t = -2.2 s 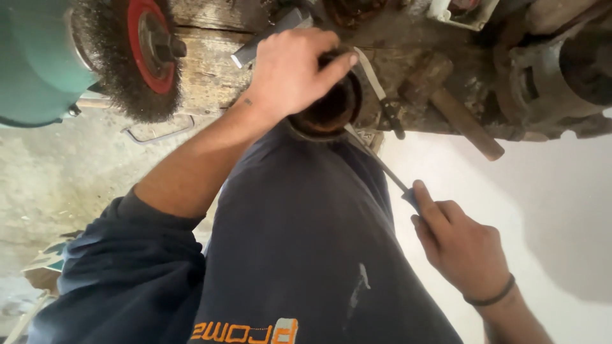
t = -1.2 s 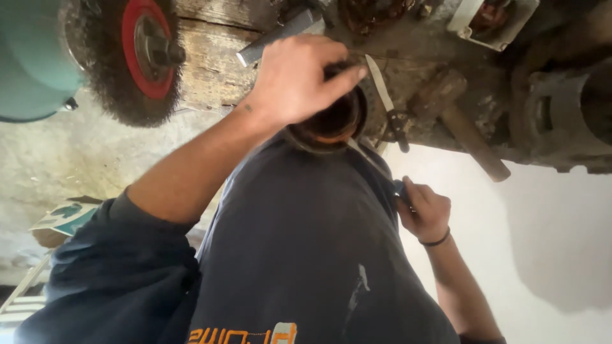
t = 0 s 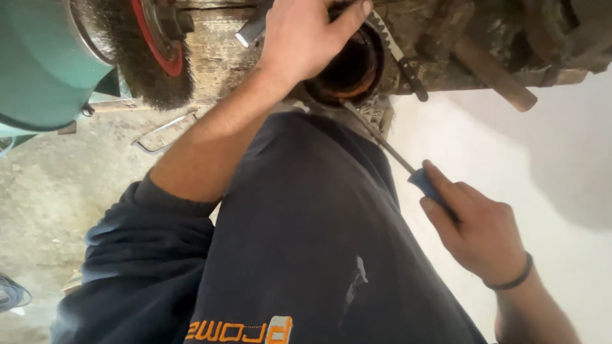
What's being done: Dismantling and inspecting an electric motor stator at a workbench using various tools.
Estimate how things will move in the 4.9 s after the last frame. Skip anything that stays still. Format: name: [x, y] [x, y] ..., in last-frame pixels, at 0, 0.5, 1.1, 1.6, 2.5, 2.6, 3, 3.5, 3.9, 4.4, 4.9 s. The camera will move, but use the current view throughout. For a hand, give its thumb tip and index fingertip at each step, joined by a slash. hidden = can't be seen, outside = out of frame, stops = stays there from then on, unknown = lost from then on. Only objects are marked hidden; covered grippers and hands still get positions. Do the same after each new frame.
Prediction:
finned motor stator with copper windings: [342, 61] [336, 59] [332, 50] [339, 52] [335, 50] [333, 47] [326, 40] [319, 8] [320, 22] [326, 35] [330, 46]
blue-handled screwdriver: [404, 163] [429, 141] [402, 165] [402, 165] [391, 156] [400, 155] [389, 164] [394, 187] [390, 167] [386, 141] [399, 125]
left hand: [366, 7]/[353, 3] [333, 15]/outside [326, 6]/outside [327, 5]/outside [316, 3]/outside [316, 5]/outside [314, 7]/outside [311, 10]/outside [314, 14]/outside [339, 83]/[333, 70] [328, 57]/[325, 46]
right hand: [426, 203]/[429, 163] [456, 175]/[454, 134] [412, 202]/[421, 163] [419, 212]/[425, 163] [404, 193]/[413, 155] [416, 192]/[423, 152] [395, 185]/[405, 159] [402, 191]/[405, 167] [406, 176]/[407, 158] [407, 165]/[414, 150] [421, 146]/[425, 129]

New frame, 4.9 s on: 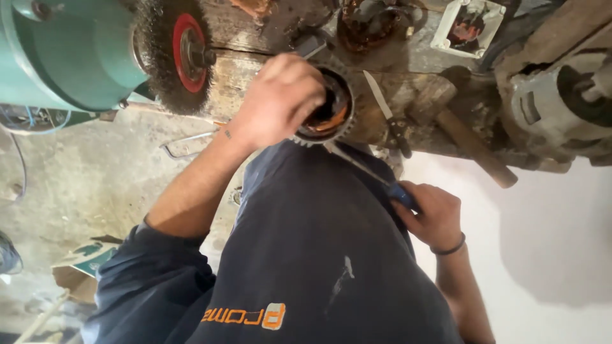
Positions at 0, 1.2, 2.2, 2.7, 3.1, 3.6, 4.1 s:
finned motor stator with copper windings: [320, 101] [310, 105] [325, 102] [321, 101] [318, 99] [316, 98] [310, 91]
blue-handled screwdriver: [379, 178] [407, 163] [421, 141] [379, 67] [366, 35] stops
left hand: [317, 109]/[316, 100] [297, 75]/[291, 60] [331, 99]/[329, 60] [333, 129]/[290, 55] [331, 126]/[293, 64] [327, 129]/[288, 64] [325, 116]/[292, 61]
right hand: [395, 201]/[399, 186] [417, 189]/[425, 159] [412, 176]/[429, 158] [383, 108]/[393, 80] [339, 124]/[322, 54] [336, 127]/[319, 56] [329, 109]/[313, 51]

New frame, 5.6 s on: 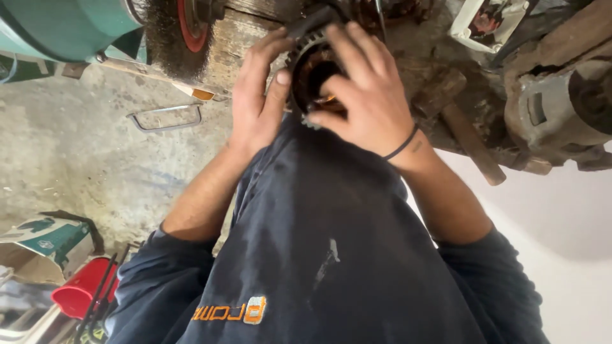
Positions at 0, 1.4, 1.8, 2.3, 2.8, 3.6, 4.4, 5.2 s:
finned motor stator with copper windings: [323, 76] [326, 79] [326, 83] [319, 76] [312, 78] [325, 66] [326, 63] [334, 88]
left hand: [294, 76]/[293, 52] [292, 53]/[301, 33] [292, 56]/[301, 33] [295, 56]/[297, 36] [302, 61]/[300, 36] [375, 95]/[352, 73] [364, 89]/[345, 82] [319, 52]/[331, 24]
right hand: [313, 116]/[332, 90] [314, 102]/[336, 23] [314, 93]/[334, 25] [313, 102]/[321, 86] [316, 98]/[322, 90] [377, 164]/[379, 154] [390, 172]/[388, 164] [347, 137]/[374, 107]

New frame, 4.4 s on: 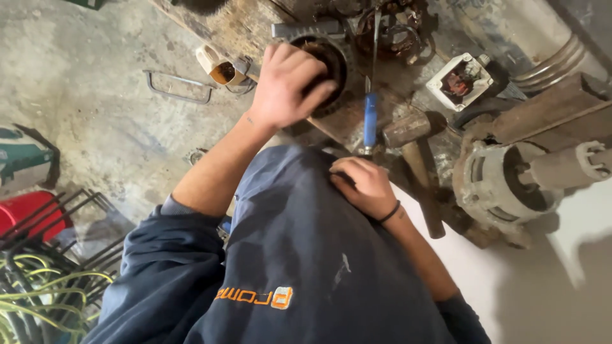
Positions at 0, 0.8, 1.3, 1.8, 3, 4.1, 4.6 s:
finned motor stator with copper windings: [318, 69] [313, 79] [304, 78] [306, 73] hidden hidden [292, 89]
left hand: [331, 87]/[316, 74] [302, 38]/[323, 25] [271, 41]/[294, 37] [250, 74]/[264, 42] [236, 226]/[248, 227] [214, 163]/[220, 157] [223, 152]/[232, 145]
right hand: [333, 177]/[334, 170] [306, 129]/[339, 114] [299, 110]/[350, 82] [346, 95]/[352, 61] [243, 225]/[256, 222] [168, 240]/[173, 239] [135, 240]/[138, 238]

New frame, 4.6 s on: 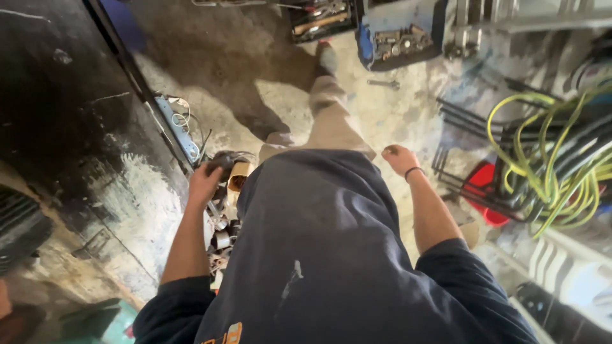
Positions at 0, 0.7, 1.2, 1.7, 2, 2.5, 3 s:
left hand: [220, 168]/[216, 164] [275, 150]/[266, 146] [280, 177]/[277, 178] [290, 217]/[290, 219] [350, 146]/[355, 145] [336, 81]/[340, 77] [401, 98]/[399, 96]
right hand: [382, 151]/[384, 147] outside [257, 76]/[244, 61] [199, 133]/[176, 128] [166, 84]/[159, 87] [173, 132]/[172, 136] [205, 134]/[201, 138]

